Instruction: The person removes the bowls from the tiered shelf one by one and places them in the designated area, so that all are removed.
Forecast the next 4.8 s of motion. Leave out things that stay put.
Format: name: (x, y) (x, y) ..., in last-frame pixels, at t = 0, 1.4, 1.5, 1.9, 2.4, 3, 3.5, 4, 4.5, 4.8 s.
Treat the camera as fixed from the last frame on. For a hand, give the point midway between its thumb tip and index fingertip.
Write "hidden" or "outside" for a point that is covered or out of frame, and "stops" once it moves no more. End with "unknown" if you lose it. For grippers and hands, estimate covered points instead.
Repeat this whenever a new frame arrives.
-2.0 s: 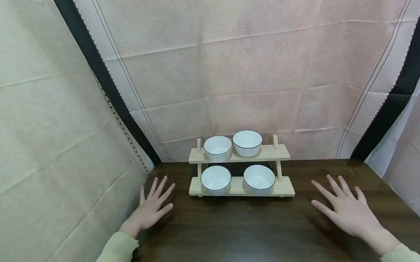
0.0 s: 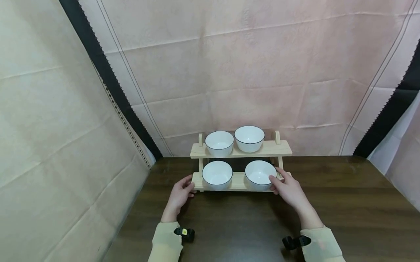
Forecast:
white bowl with dark rim: (261, 175) (261, 175) (261, 175) (261, 175) (261, 175) (255, 182) (248, 193) (241, 199) (231, 206) (220, 212)
right hand: (271, 171) (271, 173) (271, 173) (271, 173) (272, 173) (266, 176) (256, 183) (250, 190) (239, 197) (226, 199)

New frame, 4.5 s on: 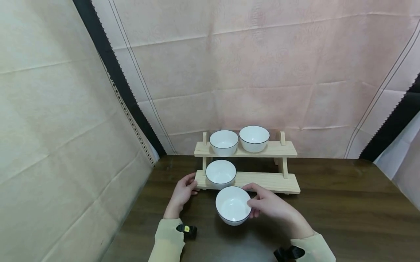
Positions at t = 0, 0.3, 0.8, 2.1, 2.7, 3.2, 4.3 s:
white bowl with dark rim: (234, 205) (222, 210) (209, 211) (204, 210) stops
right hand: (243, 197) (229, 198) (215, 198) (212, 198) (212, 199) (211, 199) (214, 196)

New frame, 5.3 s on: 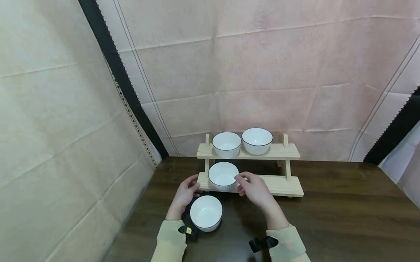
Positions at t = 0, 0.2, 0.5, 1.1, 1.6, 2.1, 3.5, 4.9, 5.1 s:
right hand: (234, 177) (237, 172) (238, 170) (235, 172) (234, 173) (234, 173) (235, 173) (239, 174) (240, 175)

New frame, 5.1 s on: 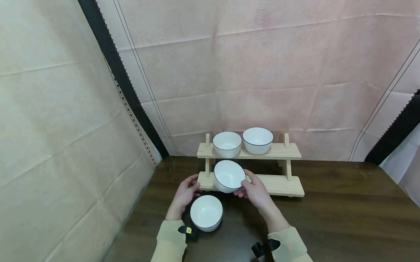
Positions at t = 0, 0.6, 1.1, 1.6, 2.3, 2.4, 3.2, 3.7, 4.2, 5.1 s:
white bowl with dark rim: (230, 176) (239, 184) (243, 193) (245, 203) (246, 211) (245, 211) (243, 213) stops
right hand: (240, 175) (250, 182) (251, 185) (251, 191) (250, 196) (250, 196) (247, 198) stops

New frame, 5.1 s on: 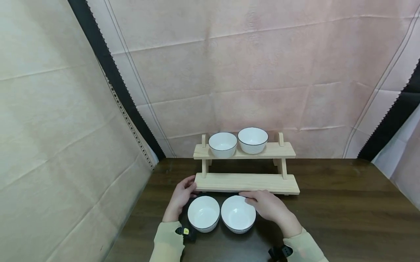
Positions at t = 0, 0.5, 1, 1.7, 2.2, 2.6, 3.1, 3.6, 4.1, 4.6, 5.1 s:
left hand: (194, 179) (192, 177) (189, 157) (197, 148) stops
right hand: (241, 198) (248, 188) (267, 159) (265, 135) (260, 138) (261, 137) (261, 138) (261, 139) (262, 139) stops

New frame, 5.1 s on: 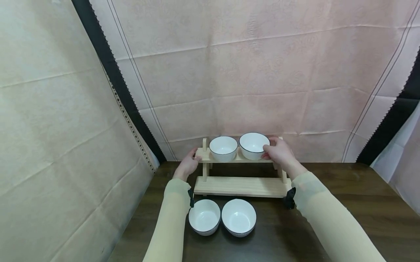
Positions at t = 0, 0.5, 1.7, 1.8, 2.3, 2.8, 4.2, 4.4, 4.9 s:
white bowl with dark rim: (254, 146) (256, 145) (268, 171) (269, 174) (276, 177) (276, 192) (277, 220) stops
right hand: (264, 143) (268, 144) (281, 173) (282, 174) (288, 176) (285, 185) (278, 204) stops

